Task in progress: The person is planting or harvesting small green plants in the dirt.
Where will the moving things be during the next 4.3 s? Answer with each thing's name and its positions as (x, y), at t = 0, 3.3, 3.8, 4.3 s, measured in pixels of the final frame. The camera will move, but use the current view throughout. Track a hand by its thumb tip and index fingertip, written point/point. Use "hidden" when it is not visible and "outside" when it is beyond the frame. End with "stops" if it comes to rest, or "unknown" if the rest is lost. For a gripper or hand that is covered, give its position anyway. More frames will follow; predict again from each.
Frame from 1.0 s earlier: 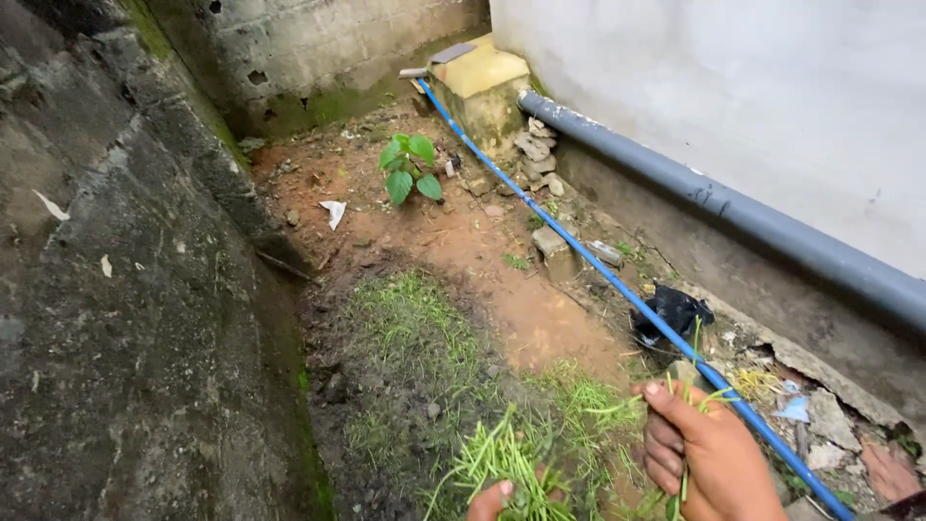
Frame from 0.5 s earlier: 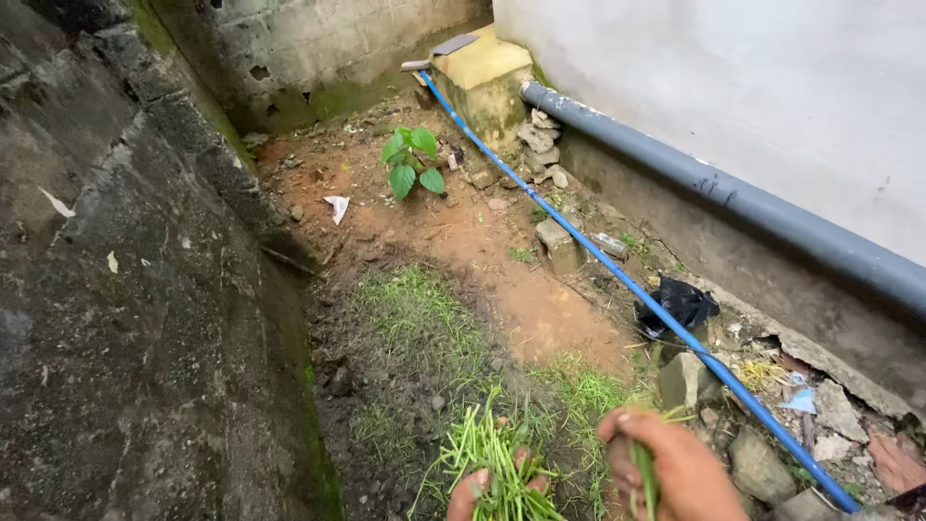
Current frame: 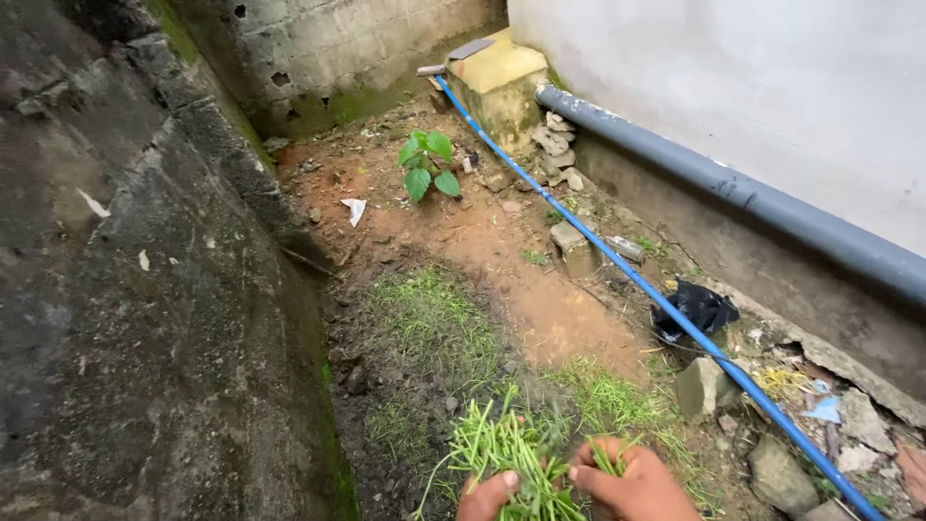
large bunch of green stems: (509, 460) hidden hidden (546, 459)
small bunch of green stems: (605, 460) (532, 434) (535, 436) (545, 421)
right hand: (575, 478)/(579, 476) (549, 446)/(534, 438) (556, 454)/(531, 444) (550, 446)/(522, 432)

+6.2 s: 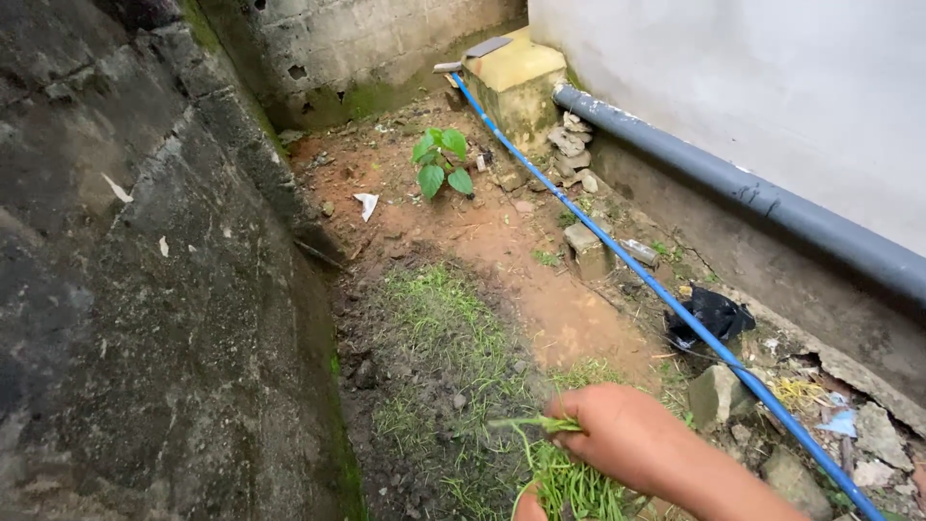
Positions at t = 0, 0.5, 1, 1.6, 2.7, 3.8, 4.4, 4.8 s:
large bunch of green stems: hidden hidden (569, 494) (523, 498) outside outside outside outside
small bunch of green stems: (553, 424) (559, 432) (589, 386) (841, 472) (856, 446) (871, 472) outside outside
right hand: (561, 444)/(552, 425) (585, 442)/(544, 427) (586, 401)/(577, 383) (842, 471)/(828, 493) (822, 448)/(818, 441) (857, 466)/(860, 485) outside outside

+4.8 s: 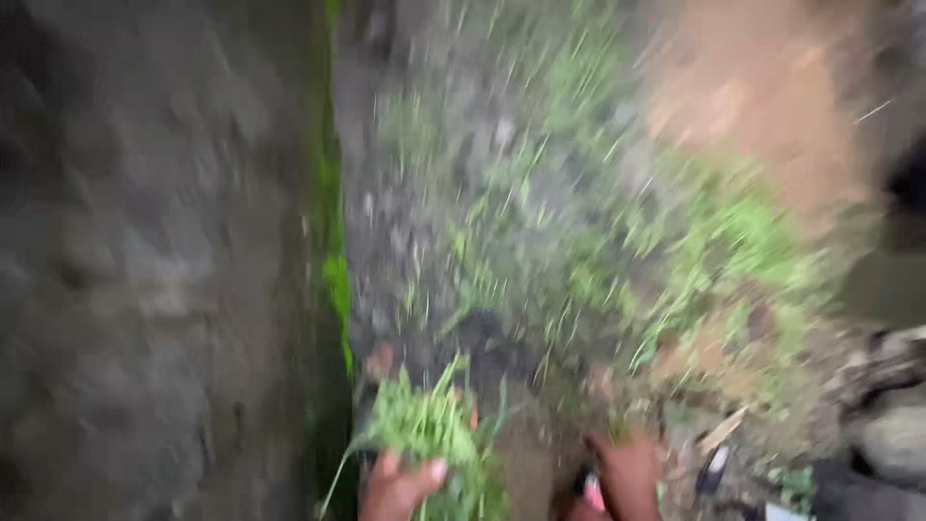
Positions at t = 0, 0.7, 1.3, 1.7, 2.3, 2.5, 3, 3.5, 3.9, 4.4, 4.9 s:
large bunch of green stems: (431, 441) (507, 377) (496, 368) (516, 369) stops
small bunch of green stems: (622, 431) (594, 307) (600, 311) (587, 353) hidden hidden hidden hidden hidden (598, 346) (625, 337)
left hand: (435, 448)/(428, 394) (503, 377)/(473, 348) (502, 366)/(483, 336) (516, 374)/(491, 351) (516, 362)/(501, 343) (515, 363)/(497, 343) (520, 361)/(499, 336) (516, 365)/(493, 334) stops
right hand: (591, 439)/(609, 431) (590, 319)/(600, 316) (599, 323)/(609, 311) (590, 358)/(585, 346) (581, 343)/(586, 307) (581, 339)/(588, 303) (576, 321)/(582, 296) (577, 327)/(596, 308) (574, 347)/(596, 300) (592, 329)/(590, 335) (612, 335)/(612, 342)

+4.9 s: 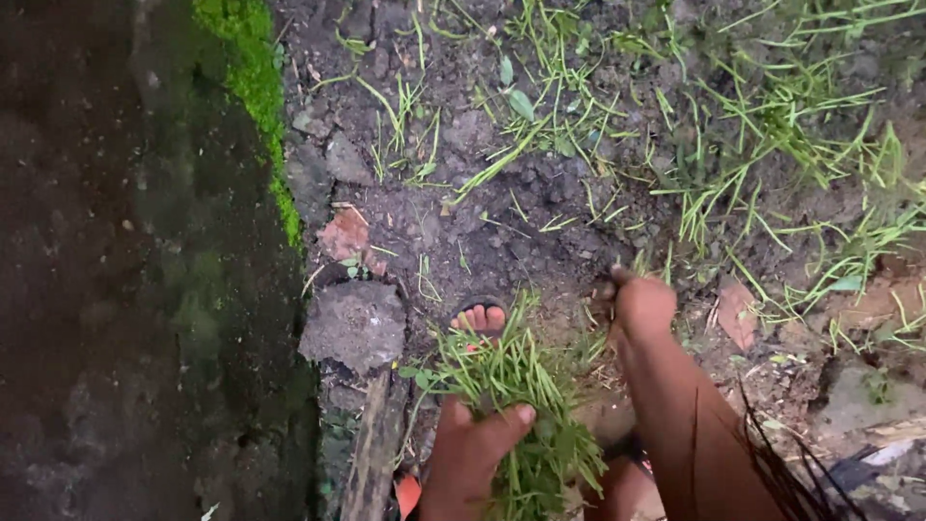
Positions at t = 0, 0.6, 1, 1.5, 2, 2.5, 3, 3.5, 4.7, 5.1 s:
large bunch of green stems: (521, 402) (534, 411) (530, 404) (534, 397) (529, 395) (520, 398) (530, 403) (525, 404) (526, 403) (497, 403)
small bunch of green stems: (634, 275) (653, 276) (660, 269) (627, 303) (634, 301) (628, 296) (637, 279) hidden (634, 284) (578, 327)
left hand: (523, 416)/(476, 329) (530, 414)/(468, 329) (529, 414)/(460, 329) (525, 405)/(469, 323) (520, 406)/(466, 326) (520, 406)/(464, 322) (531, 409)/(463, 327) (524, 412)/(461, 329) (526, 408)/(465, 324) (498, 399)/(465, 333)
right hand: (616, 268)/(616, 279) (636, 269)/(636, 283) (625, 264)/(631, 273) (609, 304)/(608, 302) (635, 311)/(621, 307) (615, 297)/(605, 299) (621, 272)/(619, 288) (633, 281)/(632, 322) (609, 287)/(618, 296) (576, 329)/(565, 329)

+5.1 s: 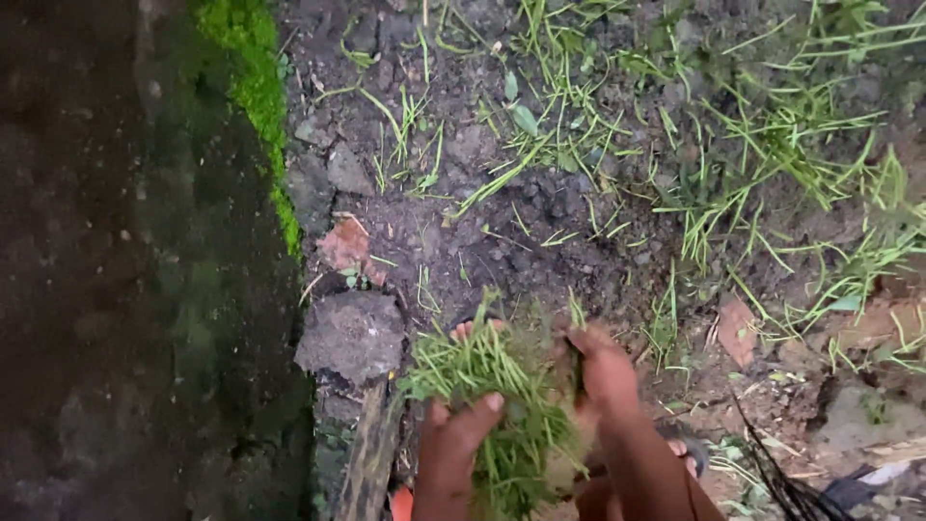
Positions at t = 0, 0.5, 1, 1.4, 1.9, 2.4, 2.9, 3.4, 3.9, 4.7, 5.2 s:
large bunch of green stems: (495, 402) (472, 403) (466, 407) (466, 414) (464, 413) (464, 409) (451, 417) (463, 417) (467, 417) (478, 423) (466, 421)
small bunch of green stems: (576, 330) (543, 296) (547, 293) (554, 292) (563, 288) (593, 276) (564, 289) (551, 294) (556, 300) (571, 286) (551, 291)
left hand: (497, 399)/(465, 333) (469, 402)/(444, 355) (463, 409)/(445, 352) (463, 409)/(438, 349) (462, 410)/(428, 354) (457, 407)/(440, 357) (447, 409)/(422, 347) (461, 410)/(433, 349) (467, 415)/(435, 352) (475, 415)/(445, 357) (466, 417)/(438, 356)
right hand: (574, 332)/(563, 332) (537, 301)/(523, 296) (543, 292)/(545, 300) (551, 293)/(552, 310) (558, 294)/(558, 303) (582, 273)/(584, 292) (556, 308)/(581, 283) (560, 324)/(566, 298) (575, 328)/(571, 297) (581, 305)/(591, 271) (576, 314)/(570, 288)

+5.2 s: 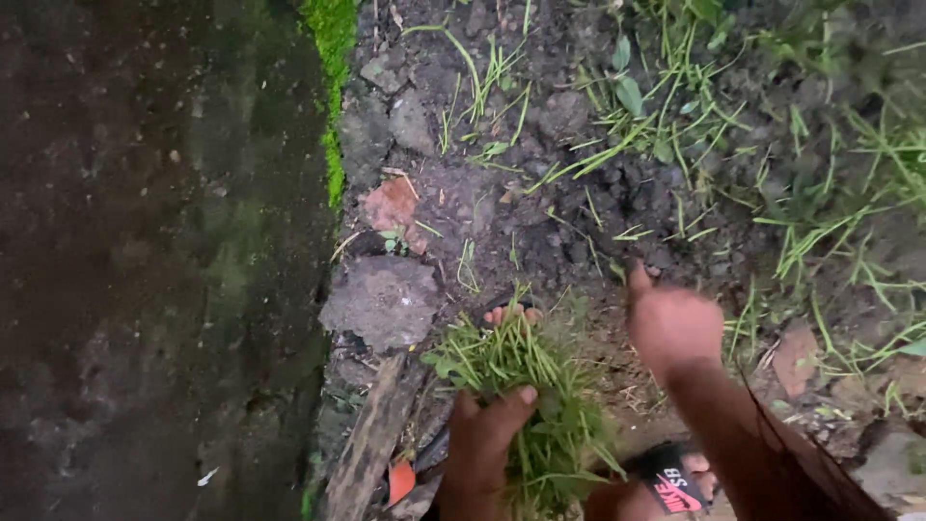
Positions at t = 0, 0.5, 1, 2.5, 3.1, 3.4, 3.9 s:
large bunch of green stems: (527, 394) (523, 390) (523, 384) (525, 384) (537, 379) (538, 360) (592, 349)
small bunch of green stems: (622, 275) hidden hidden (674, 335) (746, 315) hidden hidden
left hand: (529, 389)/(502, 322) (529, 385)/(500, 316) (522, 382)/(493, 324) (522, 374)/(494, 314) (539, 372)/(503, 305) (542, 355)/(525, 318) (594, 353)/(587, 302)
right hand: (647, 304)/(642, 275) (637, 300)/(645, 260) (638, 282)/(643, 275) (700, 302)/(669, 286) (795, 255)/(776, 271) (856, 266)/(826, 284) outside

